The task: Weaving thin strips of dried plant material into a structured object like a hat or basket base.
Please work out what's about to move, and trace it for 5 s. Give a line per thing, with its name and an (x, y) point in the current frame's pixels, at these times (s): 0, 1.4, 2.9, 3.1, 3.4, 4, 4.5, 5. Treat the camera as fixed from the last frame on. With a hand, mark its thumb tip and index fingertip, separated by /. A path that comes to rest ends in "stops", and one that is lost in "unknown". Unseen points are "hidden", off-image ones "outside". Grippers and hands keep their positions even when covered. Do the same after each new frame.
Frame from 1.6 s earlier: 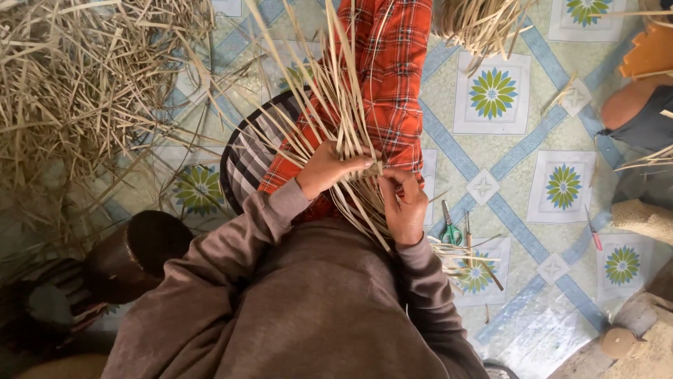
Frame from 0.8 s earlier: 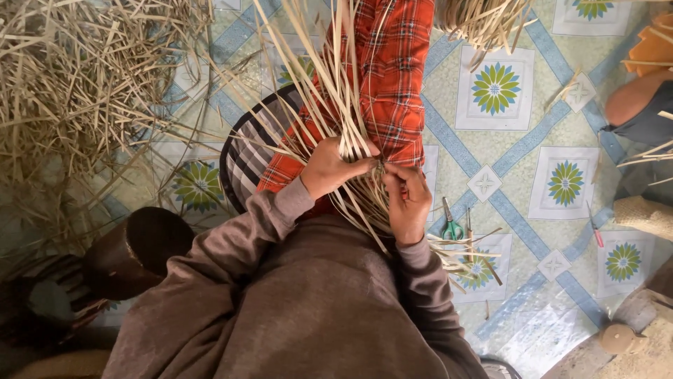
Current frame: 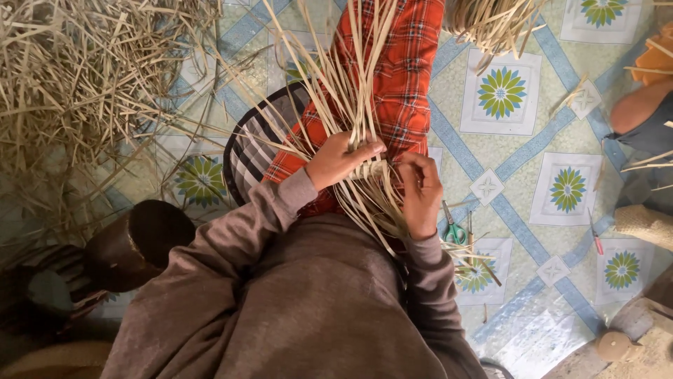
left hand: (377, 147)/(379, 148) (387, 143)/(381, 139) (337, 146)/(346, 144) (350, 153)/(351, 151) (357, 156)/(353, 157) (354, 145)/(344, 161) (356, 165)/(350, 167) (366, 160)/(362, 161)
right hand: (401, 165)/(400, 154) (347, 200)/(380, 161) unknown

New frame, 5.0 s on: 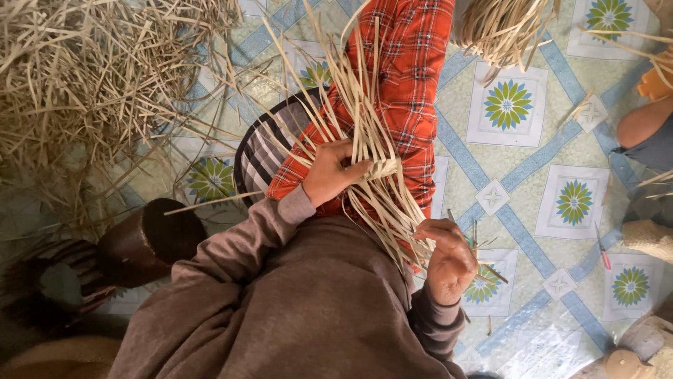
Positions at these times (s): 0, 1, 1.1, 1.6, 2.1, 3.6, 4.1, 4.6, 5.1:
partly woven straw piece: (376, 169) (375, 160) (376, 153) (397, 137) (377, 154) (381, 152) (377, 150) stops
left hand: (371, 165)/(366, 166) (383, 142)/(359, 157) (385, 136)/(358, 150) (354, 146)/(343, 158) (401, 119)/(363, 66) (342, 110)/(339, 88) (353, 150)/(348, 150) (361, 154)/(349, 157) (366, 145)/(336, 112)
right hand: (463, 275)/(424, 231) (337, 218)/(398, 158) (335, 225)/(396, 157) (395, 176)/(404, 164) (375, 188)/(364, 217) (388, 181)/(378, 186) (389, 178)/(380, 184) (383, 180)/(372, 185) (375, 180)/(364, 186)

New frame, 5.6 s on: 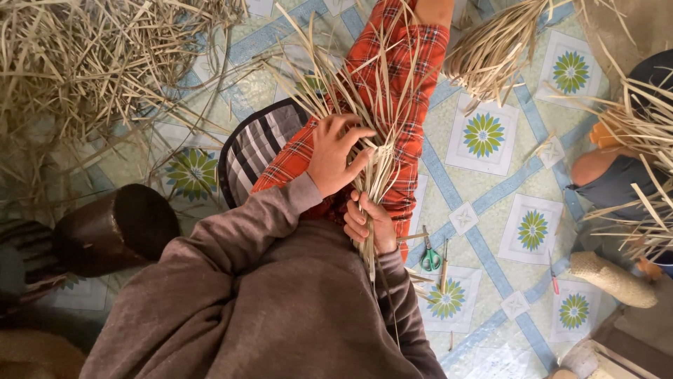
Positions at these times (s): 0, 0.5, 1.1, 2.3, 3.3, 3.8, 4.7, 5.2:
partly woven straw piece: (379, 156) (379, 158) (383, 155) (352, 157) (367, 156) (444, 137) (421, 182) (422, 172)
left hand: (372, 148)/(372, 136) (365, 147)/(365, 144) (365, 143)/(359, 148) (337, 126)/(336, 142) (385, 197)/(397, 168) (412, 197)/(418, 164) (398, 285)/(411, 271) (393, 272)/(416, 259)
right hand: (367, 193)/(357, 197) (360, 195)/(350, 197) (350, 201)/(346, 205) (351, 217)/(357, 223) (391, 294)/(405, 246) (475, 253)/(507, 221) (438, 199)/(442, 188) (467, 133)/(474, 128)

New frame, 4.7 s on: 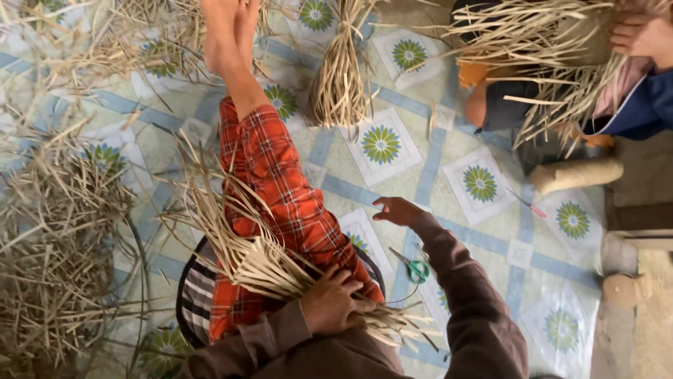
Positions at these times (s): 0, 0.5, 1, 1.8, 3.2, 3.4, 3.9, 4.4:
partly woven straw piece: (263, 265) (271, 250) (274, 244) (268, 268) (229, 341) stops
long dried straw strip: hidden (363, 138) (367, 137) (359, 143) (349, 184) (350, 193) (365, 231) (269, 192)
left hand: (368, 324)/(378, 300) (360, 314)/(372, 288) (364, 315)/(375, 287) (361, 306)/(377, 294) (355, 202)/(350, 203) (349, 220)/(351, 219) (333, 298)/(349, 289) (292, 272)/(296, 255)
right hand: (375, 217)/(375, 203) (360, 151)/(362, 143) (359, 147)/(362, 144) (355, 155)/(356, 153) (341, 172)/(333, 177) (328, 161)/(318, 167) (352, 121)/(342, 123) (325, 221)/(307, 205)

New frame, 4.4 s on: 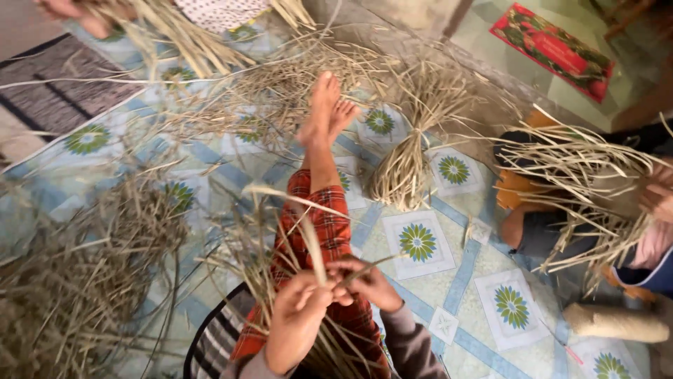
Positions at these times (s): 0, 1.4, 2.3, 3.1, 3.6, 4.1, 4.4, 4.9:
green-handled scissors: hidden (432, 366) (432, 366) (432, 366) (432, 366) (432, 366) (432, 369) (433, 351)
long dried straw strip: (312, 240) (323, 269) (282, 272) (328, 283) (379, 296) (343, 266) (356, 268) (354, 286)
left hand: (325, 298)/(332, 284) (178, 298)/(187, 290) (118, 294)/(113, 292) (143, 287)/(152, 292) (224, 280)/(225, 274) (247, 289)/(246, 280) (315, 327)/(329, 310) (372, 329)/(354, 289)
right hand: (347, 282)/(334, 264) (420, 263)/(418, 256) (424, 268)/(421, 260) (487, 286)/(494, 279) (539, 305)/(541, 299) (457, 359)/(457, 356) (438, 378)/(438, 360) (428, 367)/(431, 342)

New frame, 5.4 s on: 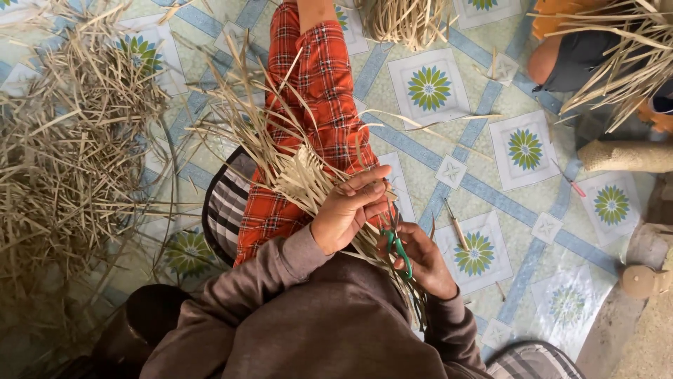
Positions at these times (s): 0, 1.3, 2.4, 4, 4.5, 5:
green-handled scissors: (394, 242) (397, 234) (451, 223) (443, 235) stops
long dried straw strip: (363, 142) (370, 145) (377, 164) (365, 219) (269, 177) (196, 134)
left hand: (381, 187)/(385, 167) (389, 193)/(390, 172) (371, 224)/(391, 215) (317, 274)/(301, 275) unknown
right hand: (394, 264)/(391, 228) (401, 248)/(397, 226) (436, 229)/(452, 225) (437, 174)/(431, 176) (477, 162)/(469, 162) (475, 156)/(481, 138)

